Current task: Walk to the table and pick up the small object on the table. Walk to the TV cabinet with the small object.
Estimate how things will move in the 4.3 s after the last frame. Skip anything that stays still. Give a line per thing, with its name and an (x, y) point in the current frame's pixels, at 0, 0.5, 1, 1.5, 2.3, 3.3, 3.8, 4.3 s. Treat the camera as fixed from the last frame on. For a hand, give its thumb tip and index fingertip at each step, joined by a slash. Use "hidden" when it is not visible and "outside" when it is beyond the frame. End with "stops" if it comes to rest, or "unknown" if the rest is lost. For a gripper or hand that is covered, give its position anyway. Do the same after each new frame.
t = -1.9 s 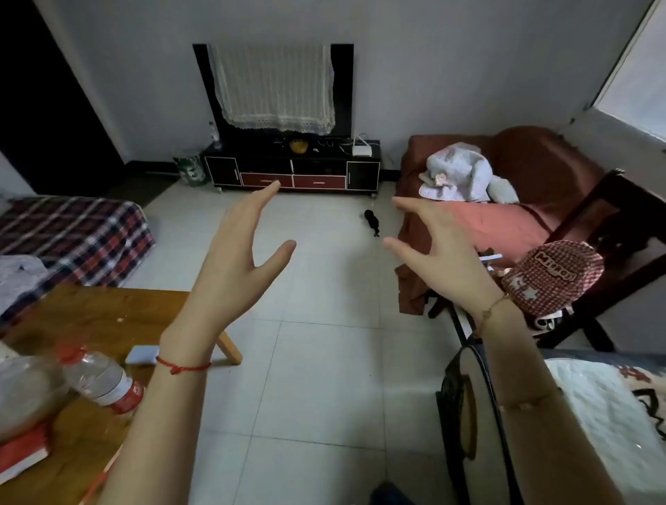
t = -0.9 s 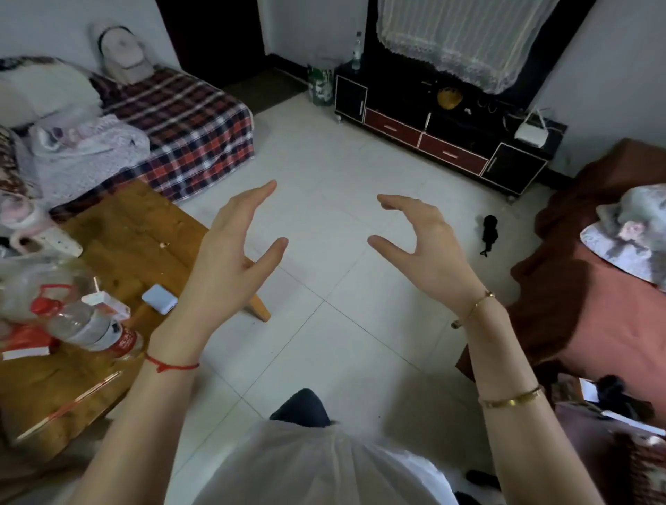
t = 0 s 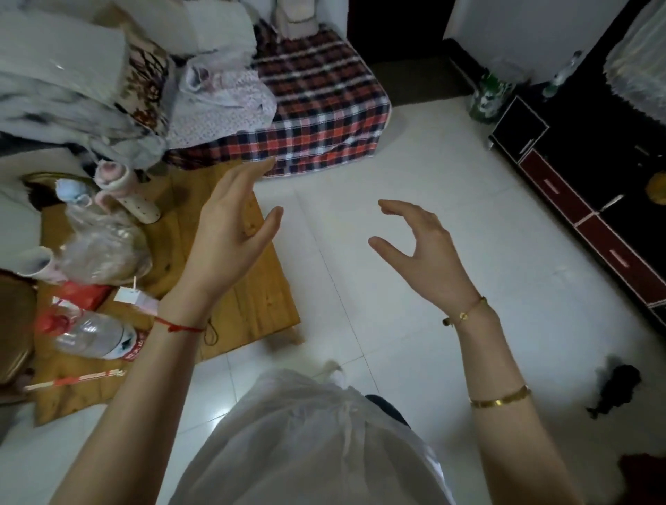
small gold wristwatch: (223, 247) (223, 247) (223, 247) (223, 247) (223, 247) (220, 247) (221, 245) (193, 189)
left hand: (280, 205)/(271, 159) (241, 148)/(220, 111) (253, 167)/(221, 149) (220, 212)/(193, 206) (197, 242)/(189, 246) (222, 253)/(220, 254) (224, 247)/(224, 250) (199, 191)/(195, 191)
right hand: (373, 238)/(380, 203) (335, 154)/(327, 127) (315, 129)/(295, 113) (255, 153)/(237, 147) (196, 207)/(196, 207) (220, 248)/(223, 242) (224, 246)/(227, 244) (198, 189)/(198, 187)

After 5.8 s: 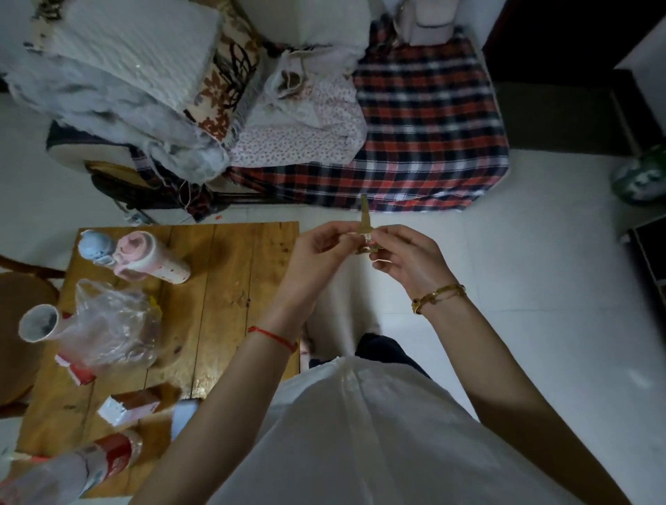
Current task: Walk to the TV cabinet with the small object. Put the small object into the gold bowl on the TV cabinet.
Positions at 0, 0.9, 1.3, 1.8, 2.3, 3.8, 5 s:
small gold wristwatch: (366, 234) outside outside outside outside outside outside
left hand: (357, 240)/(366, 233) outside outside outside outside outside outside
right hand: (371, 237)/(371, 238) outside outside outside outside outside outside

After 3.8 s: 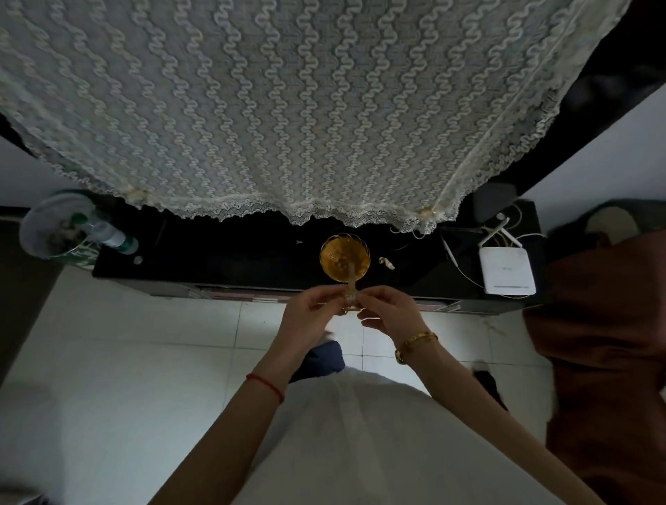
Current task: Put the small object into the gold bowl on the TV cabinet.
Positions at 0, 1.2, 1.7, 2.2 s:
small gold wristwatch: (352, 295) (346, 257) (345, 260) (344, 262)
left hand: (341, 299)/(346, 287) (346, 257)/(350, 258) (340, 262)/(346, 263) (336, 255)/(337, 256)
right hand: (359, 297)/(357, 296) (353, 256)/(355, 259) (346, 259)/(344, 264) (349, 259)/(348, 263)

